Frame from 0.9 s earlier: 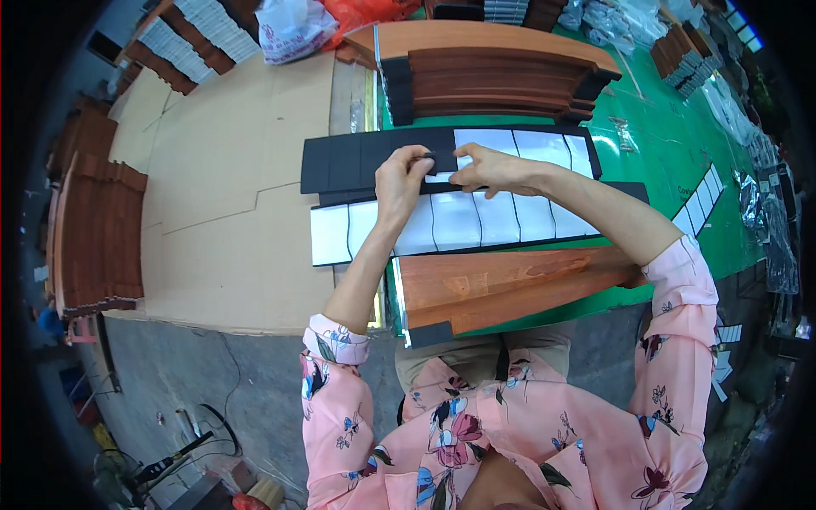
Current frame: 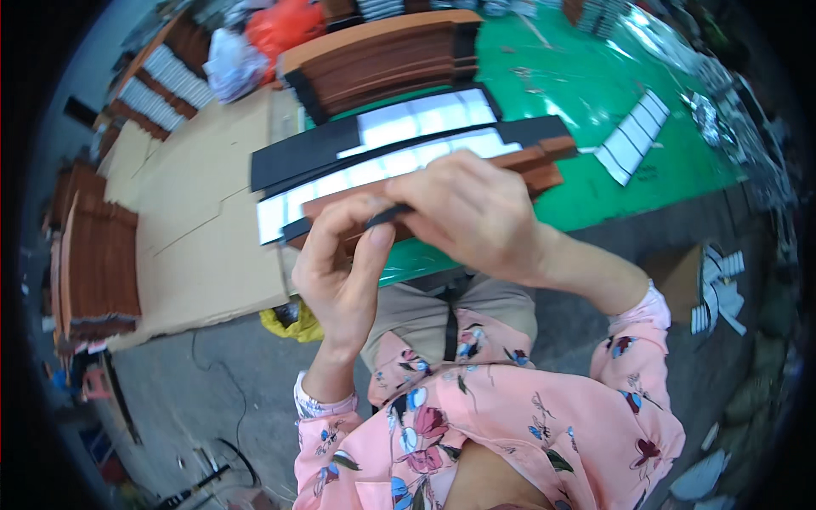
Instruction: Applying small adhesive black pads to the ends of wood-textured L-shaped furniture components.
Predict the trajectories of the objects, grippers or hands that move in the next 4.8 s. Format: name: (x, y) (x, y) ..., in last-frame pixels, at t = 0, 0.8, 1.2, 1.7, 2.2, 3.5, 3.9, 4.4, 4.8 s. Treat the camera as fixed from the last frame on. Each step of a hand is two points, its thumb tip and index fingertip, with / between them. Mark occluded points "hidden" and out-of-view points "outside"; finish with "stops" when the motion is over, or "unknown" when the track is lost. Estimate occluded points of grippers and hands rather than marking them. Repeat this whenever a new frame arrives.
small black adhesive pad: (388, 214) (574, 211) (571, 145) (552, 151) (550, 152) (539, 154) (545, 148) (555, 141) (499, 43)
wood-textured L-shaped furniture component: (427, 199) (427, 199) (438, 204) (435, 209) hidden (436, 210) (421, 211) (434, 210) (372, 66)
left hand: (386, 229)/(376, 208) (524, 197)/(503, 148) (541, 167)/(535, 141) (540, 169)/(532, 150) unknown
right hand: (416, 218)/(404, 188) (586, 218)/(584, 193) (580, 157)/(577, 138) (570, 158)/(562, 141) (567, 158)/(559, 143) (564, 164)/(558, 140) (576, 161)/(568, 134) (587, 143)/(569, 152) (533, 49)/(524, 40)

